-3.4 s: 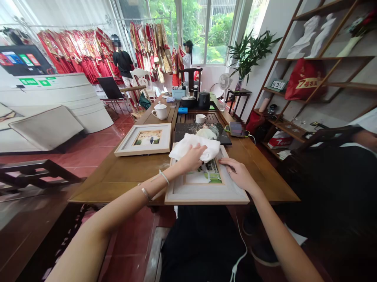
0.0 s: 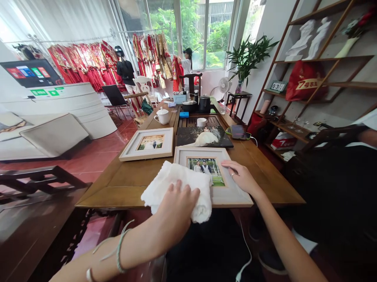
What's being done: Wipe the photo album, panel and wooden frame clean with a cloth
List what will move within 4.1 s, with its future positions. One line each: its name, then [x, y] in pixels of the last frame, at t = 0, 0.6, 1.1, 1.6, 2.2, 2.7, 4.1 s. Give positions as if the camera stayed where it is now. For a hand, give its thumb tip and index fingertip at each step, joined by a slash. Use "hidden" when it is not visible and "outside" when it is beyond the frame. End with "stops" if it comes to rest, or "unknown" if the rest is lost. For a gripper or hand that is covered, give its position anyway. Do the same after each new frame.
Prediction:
white cloth: [178, 190] [186, 152] [212, 149] [198, 162] [174, 186] [185, 150] [212, 157]
left hand: [186, 212]/[193, 198] [192, 161]/[198, 156] [213, 160]/[221, 159] unknown

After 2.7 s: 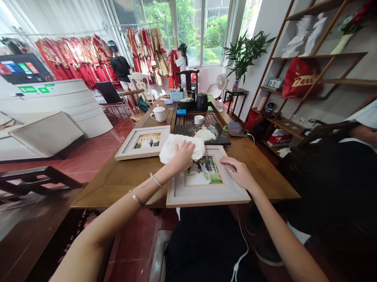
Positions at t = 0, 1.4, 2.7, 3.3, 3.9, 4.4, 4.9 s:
white cloth: [182, 148] [209, 155] [205, 167] [173, 175] [202, 152] [200, 162] hidden
left hand: [186, 161]/[195, 153] [215, 162]/[219, 157] [211, 182]/[217, 178] [176, 195]/[185, 186] [207, 157]/[210, 155] [206, 171]/[210, 169] unknown

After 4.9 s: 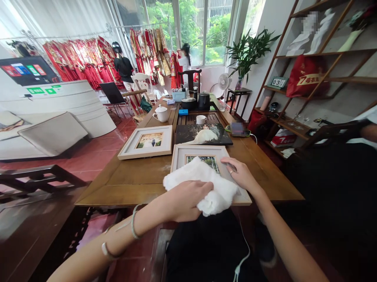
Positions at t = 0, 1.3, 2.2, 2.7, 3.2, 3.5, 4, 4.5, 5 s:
white cloth: hidden [192, 176] [177, 152] [176, 186] [177, 153] [185, 157] [183, 195] [189, 152] [202, 182]

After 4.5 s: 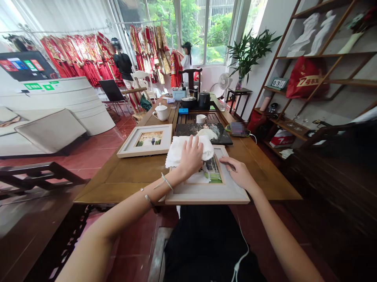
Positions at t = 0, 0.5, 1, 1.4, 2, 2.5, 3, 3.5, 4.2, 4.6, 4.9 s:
white cloth: [189, 151] [201, 181] [202, 169] [201, 155] [214, 192] [176, 181] [194, 156] [200, 164] [167, 184] [178, 157] [195, 170]
left hand: [197, 158]/[200, 148] [214, 198]/[215, 188] [216, 186]/[217, 172] [211, 166]/[213, 157] [218, 212]/[227, 205] [195, 200]/[198, 182] [205, 168]/[207, 161] [205, 180]/[212, 176] [172, 205]/[185, 195] [186, 169]/[191, 160] [204, 187]/[208, 178]

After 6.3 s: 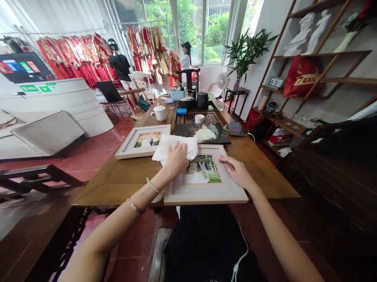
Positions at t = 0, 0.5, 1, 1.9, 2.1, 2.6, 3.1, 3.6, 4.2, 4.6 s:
white cloth: [175, 149] [170, 186] [173, 159] [179, 181] [179, 158] [192, 158] [192, 195] [194, 153] [201, 175] [200, 202]
left hand: [182, 160]/[187, 154] [177, 209]/[185, 195] [183, 170]/[186, 162] [188, 201]/[194, 185] [188, 168]/[190, 159] [203, 172]/[206, 163] [201, 216]/[208, 197] [204, 161]/[206, 153] [206, 193]/[215, 178] [203, 236]/[217, 206]

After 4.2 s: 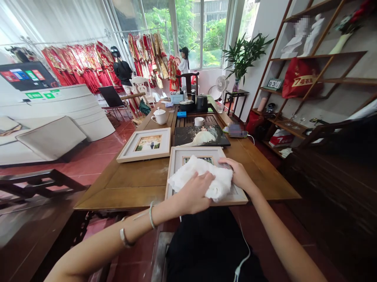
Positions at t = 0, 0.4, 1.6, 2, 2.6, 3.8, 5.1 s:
white cloth: [201, 177] [201, 204] [200, 178] [168, 200] [198, 164] [202, 165] [251, 170]
left hand: [206, 196]/[215, 180] [203, 238]/[217, 208] [201, 200]/[214, 183] [173, 228]/[187, 206] [205, 176]/[209, 174] [213, 179]/[216, 168] [175, 176]/[168, 172]
right hand: [225, 169]/[217, 163] [226, 168]/[217, 163] [225, 169]/[217, 163] [226, 168]/[217, 163] [226, 170]/[217, 160] [225, 170]/[217, 163] [264, 167]/[262, 164]

